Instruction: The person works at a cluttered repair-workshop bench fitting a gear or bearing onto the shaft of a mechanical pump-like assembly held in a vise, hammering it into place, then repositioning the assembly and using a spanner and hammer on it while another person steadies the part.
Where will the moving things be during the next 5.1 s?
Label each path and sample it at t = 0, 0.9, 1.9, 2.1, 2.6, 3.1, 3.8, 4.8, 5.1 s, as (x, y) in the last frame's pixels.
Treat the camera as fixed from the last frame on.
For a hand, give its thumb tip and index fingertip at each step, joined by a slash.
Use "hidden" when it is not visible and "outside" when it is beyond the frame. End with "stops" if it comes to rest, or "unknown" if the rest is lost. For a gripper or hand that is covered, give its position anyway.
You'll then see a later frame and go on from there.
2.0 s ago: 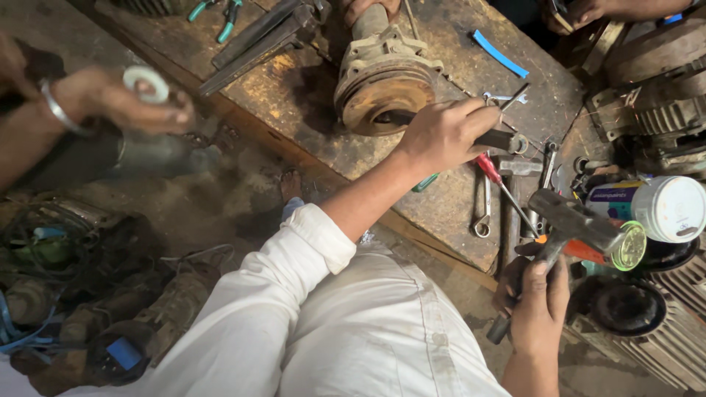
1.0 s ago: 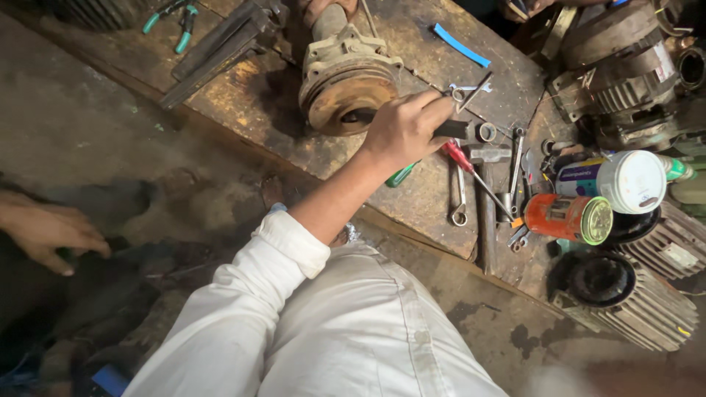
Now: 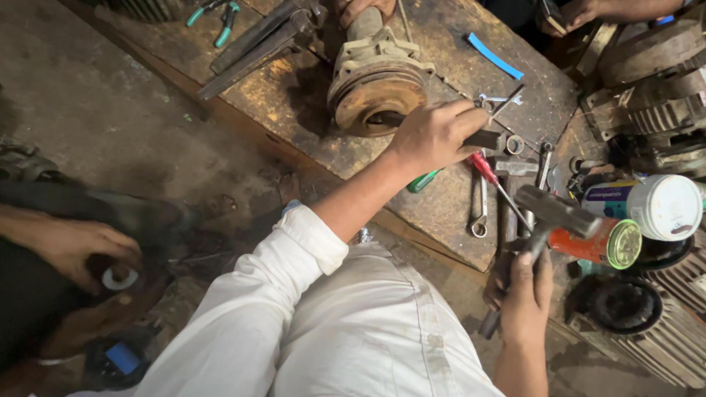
steel-handled hammer: (538, 237) (563, 237) (532, 238) (526, 238) (581, 236) (550, 234) hidden (478, 240) (484, 250)
dark flat chisel: (447, 130) (434, 131) (439, 128) (437, 125) (433, 128) (431, 124) (427, 119) (373, 212) (361, 190)
left hand: (474, 146)/(480, 121) (482, 149)/(481, 129) (463, 147)/(466, 118) (468, 142)/(470, 117) (476, 150)/(471, 126) (468, 136)/(469, 110) (457, 123)/(453, 111) (399, 210)/(389, 204) (400, 194)/(368, 192)
right hand: (530, 253)/(523, 246) (550, 251)/(533, 249) (584, 258)/(588, 234) (496, 231)/(496, 217) (562, 257)/(551, 253) (538, 258)/(524, 246) (546, 233)/(539, 219) (473, 262)/(470, 262) (473, 270)/(469, 269)

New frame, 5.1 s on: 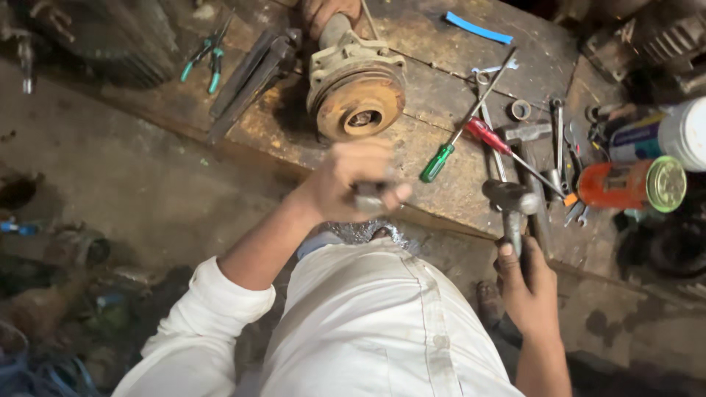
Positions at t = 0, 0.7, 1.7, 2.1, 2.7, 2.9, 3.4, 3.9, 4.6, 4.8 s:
steel-handled hammer: (512, 223) (479, 274) (363, 264) (357, 324) (241, 257) (295, 222) (334, 242) (481, 234) (471, 194) (471, 194)
dark flat chisel: (370, 193) (340, 163) (343, 161) (345, 159) (327, 165) (328, 157) (325, 154) (434, 200) (440, 124) (438, 134)
left hand: (408, 188)/(377, 193) (392, 213)/(372, 200) (397, 196)/(376, 187) (394, 204)/(375, 195) (366, 207)/(345, 199) (361, 202)/(341, 192) (372, 183)/(344, 182) (437, 232)/(436, 232) (419, 182)/(432, 171) (372, 198)/(369, 181)
right hand: (504, 246)/(501, 244) (483, 312)/(478, 317) (400, 306)/(419, 288) (399, 341)/(422, 323) (330, 299)/(334, 267) (335, 286)/(348, 257) (375, 283)/(390, 263) (469, 261)/(485, 253) (486, 186)/(497, 175) (484, 178)/(491, 174)

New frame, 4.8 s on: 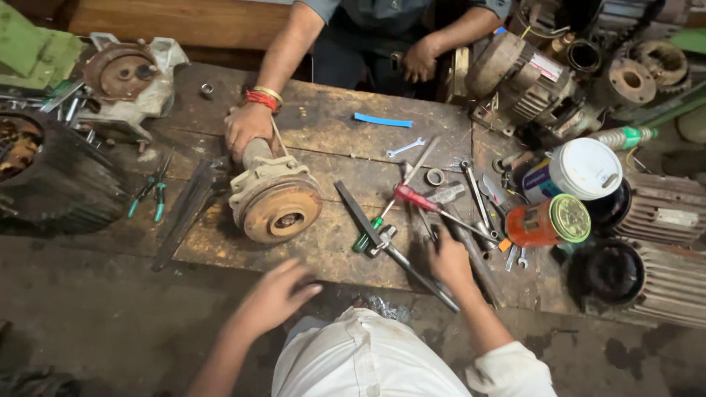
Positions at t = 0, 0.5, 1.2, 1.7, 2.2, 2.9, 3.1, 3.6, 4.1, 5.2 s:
steel-handled hammer: (408, 266) (408, 266) (408, 266) (408, 266) (408, 266) (408, 266) (408, 266) (410, 270) (413, 275) (357, 263)
long silver ring spanner: (425, 218) (460, 240) (281, 280) (255, 248) (262, 265) (272, 273) (293, 270) (270, 285) (272, 287) (236, 291)
red-handled screwdriver: (431, 206) (440, 185) (419, 173) stops
left hand: (318, 288)/(314, 272) (330, 297)/(321, 272) (249, 342)/(238, 306) (213, 301)/(190, 271) (223, 315)/(202, 312) (226, 323)/(205, 319) (267, 307)/(255, 299) (240, 320)/(240, 338) (239, 319)/(230, 334) (200, 323)/(189, 332)
right hand: (430, 240)/(436, 234) (460, 271)/(450, 265) (349, 234)/(337, 240) (325, 214)/(310, 222) (305, 230)/(297, 233) (312, 250)/(301, 258) (317, 261)/(312, 256) (376, 260)/(398, 238) (416, 282)/(416, 274) (351, 270)/(363, 255)

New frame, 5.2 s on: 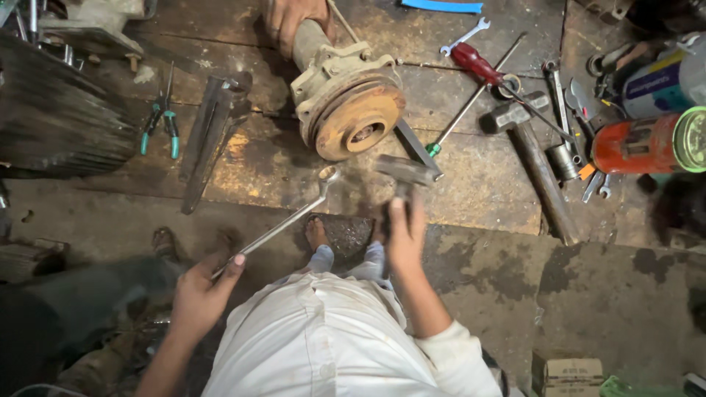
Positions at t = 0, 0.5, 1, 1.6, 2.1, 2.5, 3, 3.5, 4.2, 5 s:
steel-handled hammer: (405, 193) (467, 175) (471, 195) stops
long silver ring spanner: (274, 230) (271, 217) (271, 214) (272, 211) (271, 213) (273, 213) (274, 215) (273, 215) (275, 214) (283, 208)
small rusty nut: (364, 133) (364, 133) (375, 138) (376, 135) (374, 135) (374, 138) (376, 136) (374, 136) (369, 135) (380, 135)
left hand: (241, 261)/(230, 267) (243, 251)/(236, 268) (241, 251)/(235, 268) (242, 250)/(236, 265) (243, 252)/(237, 272) (245, 253)/(237, 266) (246, 252)/(240, 266) (245, 252)/(234, 271) (246, 249)/(242, 259) (254, 248)/(250, 255)
right hand: (398, 200)/(408, 181) (439, 165)/(454, 155) (363, 140)/(383, 135) (369, 138)/(382, 139) (367, 142)/(381, 135) (365, 143)/(379, 130) (366, 134)/(376, 136) (365, 141)/(383, 132) (363, 148)/(378, 130) (371, 139)/(386, 130)

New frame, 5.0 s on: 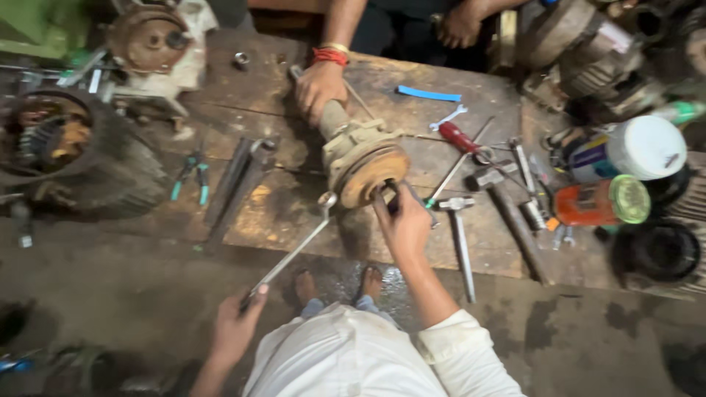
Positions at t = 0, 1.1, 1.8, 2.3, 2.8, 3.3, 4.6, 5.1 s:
dark flat chisel: (424, 207) (424, 207) (424, 207) (424, 207) (424, 207) (421, 199) (412, 217) (417, 220)
long silver ring spanner: (289, 256) (290, 257) (291, 260) (272, 245) (283, 208) (291, 215) (328, 228) (328, 228)
small rusty nut: (386, 191) (386, 189) (386, 195) (455, 191) (427, 188) stops
left hand: (262, 293)/(254, 301) (261, 291)/(256, 307) (259, 295)/(250, 311) (260, 284)/(253, 307) (284, 238)/(259, 233) (290, 253)/(275, 236) (348, 196)/(342, 152) (378, 234)/(358, 198)
right hand: (378, 194)/(389, 188) (379, 192)/(389, 192) (386, 193)/(385, 199) (447, 185)/(456, 185) (416, 196)/(420, 187) (400, 217)/(411, 200) (410, 233)/(410, 211) (417, 229)/(419, 213)

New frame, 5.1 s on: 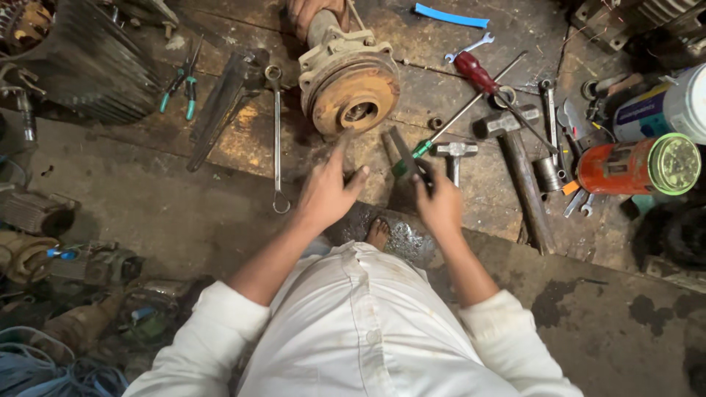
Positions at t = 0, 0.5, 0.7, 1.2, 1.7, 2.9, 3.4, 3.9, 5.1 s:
dark flat chisel: (409, 160) (400, 144) (403, 149) (411, 160) (411, 160) (411, 160) (411, 160) (411, 160) (435, 163)
small metal washer: hidden hidden hidden (360, 111) (358, 111) (358, 110) (365, 147) (432, 132) (444, 103)
left hand: (364, 171)/(347, 128) (391, 152)/(342, 113) (387, 150)/(343, 113) (371, 140)/(347, 111) (371, 146)/(344, 112) (371, 144)/(344, 108) (377, 161)/(360, 128) (333, 183)/(330, 162) (283, 170)/(285, 146)
right hand: (415, 174)/(420, 157) (400, 155)/(403, 136) (387, 147)/(385, 125) (365, 141)/(371, 106) (358, 142)/(369, 106) (359, 141)/(371, 105) (363, 146)/(362, 143) (432, 132)/(428, 138) (445, 189)/(453, 179)

